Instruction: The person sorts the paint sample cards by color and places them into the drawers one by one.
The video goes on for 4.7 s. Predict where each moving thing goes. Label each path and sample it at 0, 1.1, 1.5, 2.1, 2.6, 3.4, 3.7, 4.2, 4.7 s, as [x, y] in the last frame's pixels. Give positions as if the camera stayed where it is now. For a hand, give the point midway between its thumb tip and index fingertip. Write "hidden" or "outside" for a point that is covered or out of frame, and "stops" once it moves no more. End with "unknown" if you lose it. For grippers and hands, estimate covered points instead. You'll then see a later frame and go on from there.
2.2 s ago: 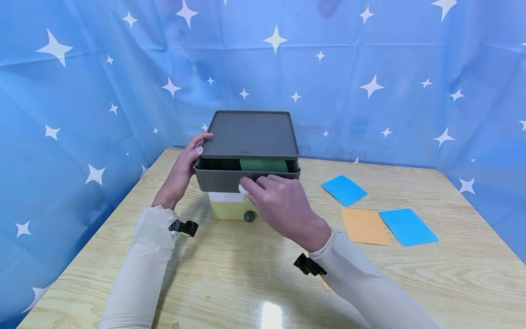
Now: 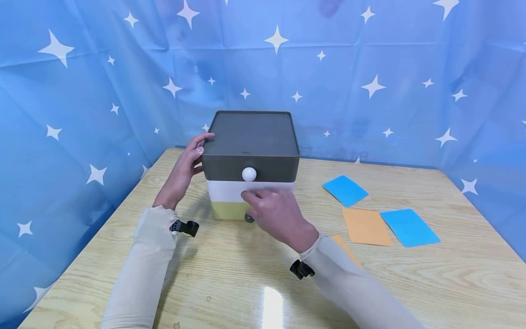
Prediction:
white drawer with green knob: [250, 191] [250, 196] [249, 203] [249, 212] stops
orange paint sample card: [345, 249] [345, 249] [345, 249] [345, 249] [345, 249] [345, 249] [345, 249] [345, 249] [336, 266]
right hand: [256, 201] [258, 206] [258, 217] [255, 234] [255, 239] [286, 274] [311, 274] [334, 273] [338, 270]

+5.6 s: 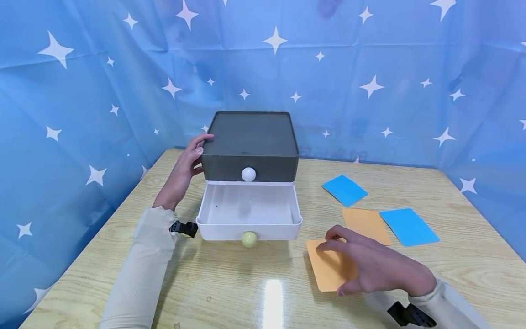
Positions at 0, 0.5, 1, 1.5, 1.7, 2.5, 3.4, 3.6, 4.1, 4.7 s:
orange paint sample card: [334, 265] [334, 271] [328, 273] [313, 248] [306, 237] [273, 215] [264, 207] stops
right hand: [333, 275] [335, 280] [332, 280] [317, 257] [310, 247] [276, 227] [265, 215] [266, 211] [267, 216] [294, 200]

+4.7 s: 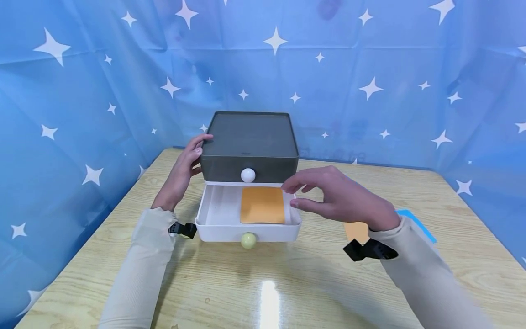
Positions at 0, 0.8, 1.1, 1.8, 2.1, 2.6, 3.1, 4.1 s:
right hand: [294, 201] [330, 205] [340, 211] [353, 231] [356, 232] [357, 233] [358, 234] [347, 226]

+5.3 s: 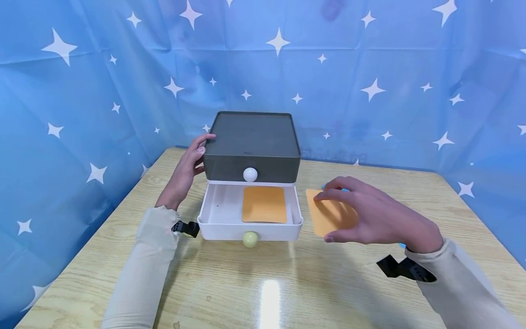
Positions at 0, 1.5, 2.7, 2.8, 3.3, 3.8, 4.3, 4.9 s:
white drawer with green knob: [251, 213] [251, 213] [251, 213] [251, 213] [251, 213] [250, 213] [250, 211] [251, 202]
orange paint sample card: [334, 213] [263, 212] [263, 206] [263, 206] [264, 202] stops
right hand: [327, 221] [259, 220] [259, 215] [258, 216] [254, 235] [260, 241] [259, 233] [259, 215]

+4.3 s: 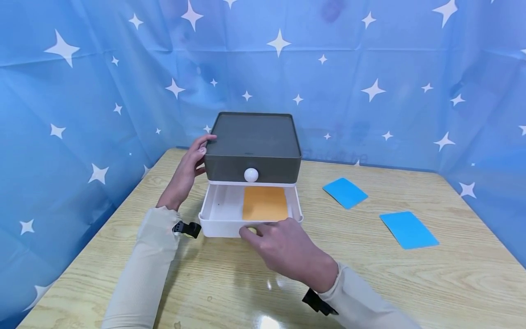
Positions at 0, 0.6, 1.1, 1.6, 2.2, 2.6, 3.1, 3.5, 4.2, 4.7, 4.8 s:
white drawer with green knob: [251, 211] [252, 203] [251, 195] stops
olive green drawer with dark knob: hidden hidden [248, 212] [248, 212] [248, 212] [250, 212] [250, 212] [251, 217] [251, 227] stops
right hand: [260, 233] [259, 216] [262, 200] [258, 198] [254, 214] [258, 221] [259, 220] [264, 228] [266, 245] [265, 250] [265, 250]

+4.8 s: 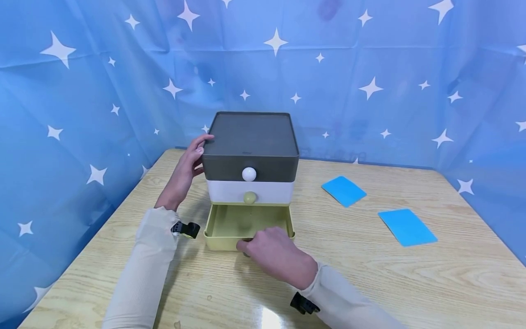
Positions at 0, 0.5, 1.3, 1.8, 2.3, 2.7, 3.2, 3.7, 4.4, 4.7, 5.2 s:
blue paint sample card: [344, 191] [344, 191] [344, 191] [344, 191] [344, 191] [337, 189] [337, 189] [338, 191] [326, 194] [322, 205] [302, 225]
right hand: [263, 249] [263, 251] [259, 259] [304, 233] [336, 194] [345, 188] [347, 191] [346, 194] [336, 199] [332, 210] [314, 233]

